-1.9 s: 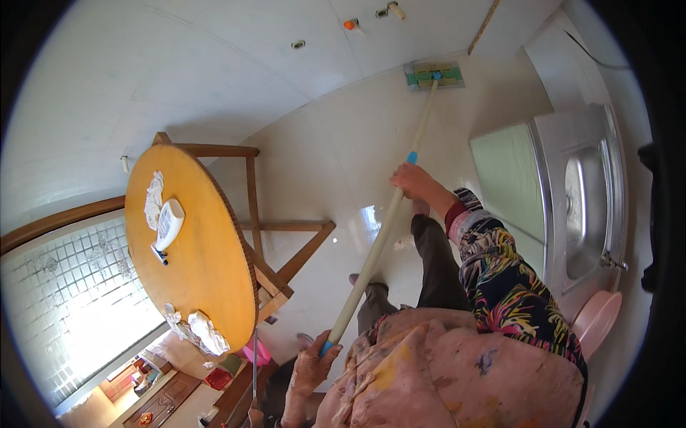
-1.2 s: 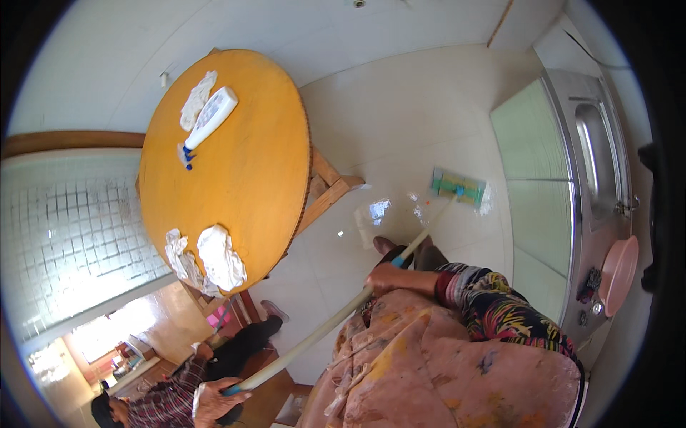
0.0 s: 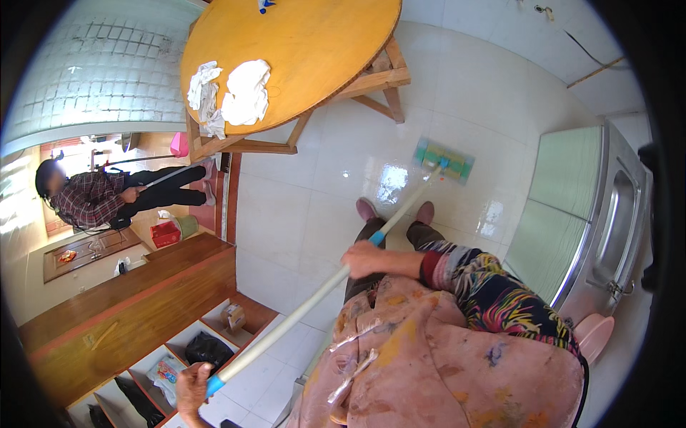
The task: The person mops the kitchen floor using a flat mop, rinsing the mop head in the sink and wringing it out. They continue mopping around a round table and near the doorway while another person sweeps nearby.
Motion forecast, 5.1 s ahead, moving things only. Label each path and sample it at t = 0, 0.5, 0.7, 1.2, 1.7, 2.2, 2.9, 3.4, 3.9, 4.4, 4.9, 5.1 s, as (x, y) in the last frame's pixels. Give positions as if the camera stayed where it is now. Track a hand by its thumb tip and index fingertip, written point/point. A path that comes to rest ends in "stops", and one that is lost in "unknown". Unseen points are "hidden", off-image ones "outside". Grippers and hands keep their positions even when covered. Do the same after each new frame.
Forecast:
flat mop with green head: (377, 238) (376, 203) (352, 211) (310, 273) (428, 236) (350, 283) (428, 251) (324, 295) (278, 292) (256, 290) (274, 281) (286, 278)
left hand: (211, 369)/(210, 374) (244, 330)/(239, 320) (242, 332)/(239, 317) (185, 344)/(183, 336) (291, 307)/(295, 291) (210, 345)/(207, 336) (289, 321)/(290, 307) (196, 324)/(194, 316) (195, 328)/(196, 325) (176, 347)/(175, 340) (186, 331)/(187, 325) (207, 331)/(206, 321)
right hand: (354, 273)/(353, 270) (365, 225)/(363, 222) (351, 228)/(348, 225) (288, 291)/(290, 287) (413, 234)/(411, 234) (318, 296)/(320, 294) (400, 251)/(400, 252) (305, 296)/(306, 292) (293, 292)/(294, 289) (261, 300)/(263, 297) (271, 288)/(272, 285) (290, 277)/(291, 275)

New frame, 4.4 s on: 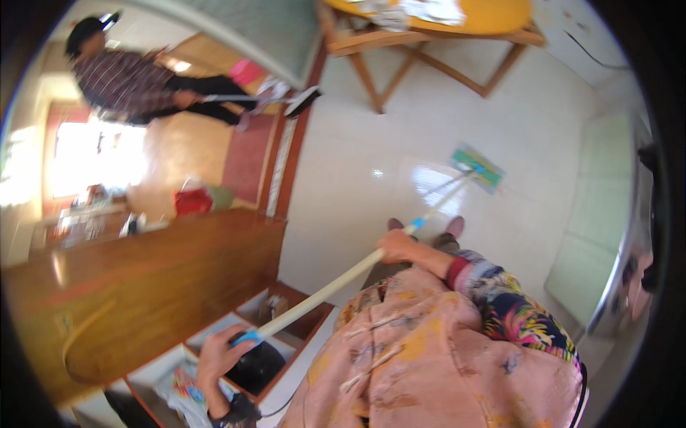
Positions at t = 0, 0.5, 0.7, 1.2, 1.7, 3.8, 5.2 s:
flat mop with green head: (416, 225) (438, 211) (459, 202) (409, 261) (435, 200) outside outside
left hand: (252, 344)/(247, 330) (268, 312)/(267, 302) (319, 306)/(314, 289) (211, 323)/(213, 323) (286, 320)/(281, 305) outside outside/(468, 394)
right hand: (384, 258)/(386, 255) (399, 241)/(399, 237) (425, 225)/(426, 221) (360, 284)/(361, 278) (402, 224)/(400, 222) unknown

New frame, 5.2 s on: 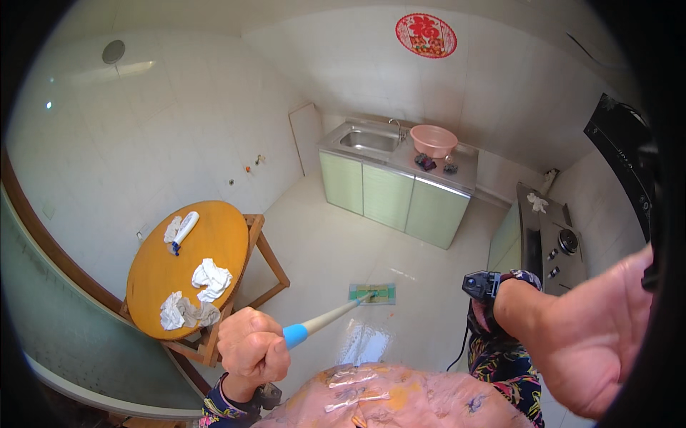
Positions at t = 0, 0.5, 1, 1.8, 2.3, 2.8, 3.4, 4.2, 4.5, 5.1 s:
flat mop with green head: (338, 312) (334, 319) (340, 302) (369, 270) (398, 253) (369, 252) (361, 252) (300, 346) (288, 342) (207, 394)
round wooden folding table: (190, 267) (190, 267) (190, 267) (190, 267) (190, 267) (193, 277) (195, 280) (187, 288) stops
left hand: (278, 333)/(274, 344) (284, 335)/(274, 349) (296, 336)/(287, 349) (347, 276)/(340, 252) (227, 354)/(227, 354) (197, 365)/(207, 372) (196, 366)/(209, 369) (223, 348)/(240, 352) (221, 354)/(233, 357) (79, 400)/(88, 386)

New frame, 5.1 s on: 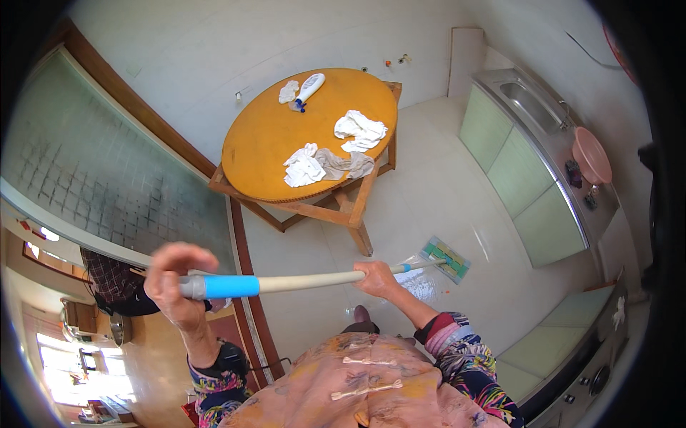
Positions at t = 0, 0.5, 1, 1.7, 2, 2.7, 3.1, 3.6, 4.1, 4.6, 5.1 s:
flat mop with green head: (348, 277) (348, 305) (370, 241) (331, 357) (298, 376) (236, 355) (264, 331) (276, 327) (277, 328) (260, 370) (252, 337)
left hand: (165, 277)/(190, 249) (201, 339)/(193, 349) (278, 392)/(262, 389) (220, 410)/(216, 415) (201, 389)/(198, 396) (202, 335)/(195, 345) (204, 315)/(197, 324) (209, 321)/(202, 329) (216, 333)/(211, 340) (147, 390)/(147, 393) (197, 414)/(196, 417)
right hand: (352, 280)/(357, 275) (368, 310)/(363, 307) (365, 272)/(361, 269) (368, 339)/(367, 335) (360, 343)/(357, 336) (367, 202)/(353, 217) (369, 203)/(357, 219) (388, 190)/(379, 205) (382, 295)/(374, 290) (295, 365)/(297, 360) (282, 324)/(278, 321)

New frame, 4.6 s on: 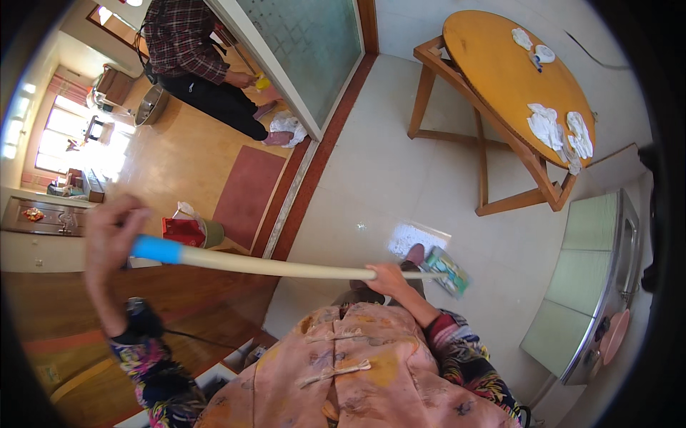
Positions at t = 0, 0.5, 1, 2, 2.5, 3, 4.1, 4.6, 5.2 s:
flat mop with green head: (354, 274) (361, 218) (339, 236) (355, 59) (346, 87) (291, 149) (271, 178) (259, 161) (265, 163)
left hand: (144, 214)/(140, 218) (204, 287)/(199, 290) (162, 345)/(162, 350) (267, 131)/(255, 130) (311, 107)/(303, 97) (214, 197)/(211, 197) (164, 250)/(177, 240) (251, 343)/(258, 350) (279, 335)/(284, 343)
right hand: (363, 278)/(367, 273) (377, 219)/(375, 212) (327, 266)/(326, 265) (355, 98)/(353, 97) (369, 91)/(364, 87) (327, 155)/(328, 147) (292, 171)/(291, 173) (281, 158)/(283, 155) (285, 155)/(278, 157)

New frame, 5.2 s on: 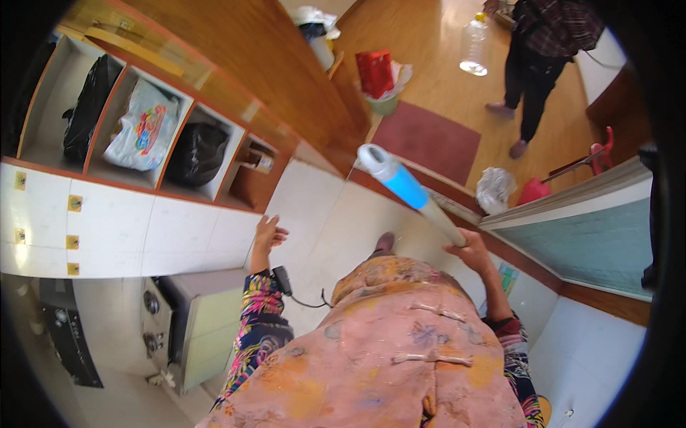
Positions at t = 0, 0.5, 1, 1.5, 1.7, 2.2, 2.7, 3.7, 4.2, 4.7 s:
flat mop with green head: (443, 223) (463, 210) (437, 242) (443, 256) (473, 268) (445, 261) (501, 290) (402, 296) (397, 303) (461, 321)
left hand: (277, 216)/(271, 216) (283, 231)/(269, 228) (275, 216)/(264, 210) (345, 196)/(374, 191) (383, 208)/(379, 234) (187, 132)/(218, 160) (403, 241)/(397, 238) (200, 330)/(199, 332) (178, 316)/(178, 322) (360, 305)/(354, 306)
right hand: (447, 248)/(447, 237) (456, 237)/(463, 237) (439, 258)/(445, 255) (430, 267)/(439, 264) (454, 273)/(460, 272) (421, 259)/(422, 257) (490, 290)/(491, 288) (358, 296)/(358, 292) (344, 311)/(345, 304) (460, 316)/(460, 311)

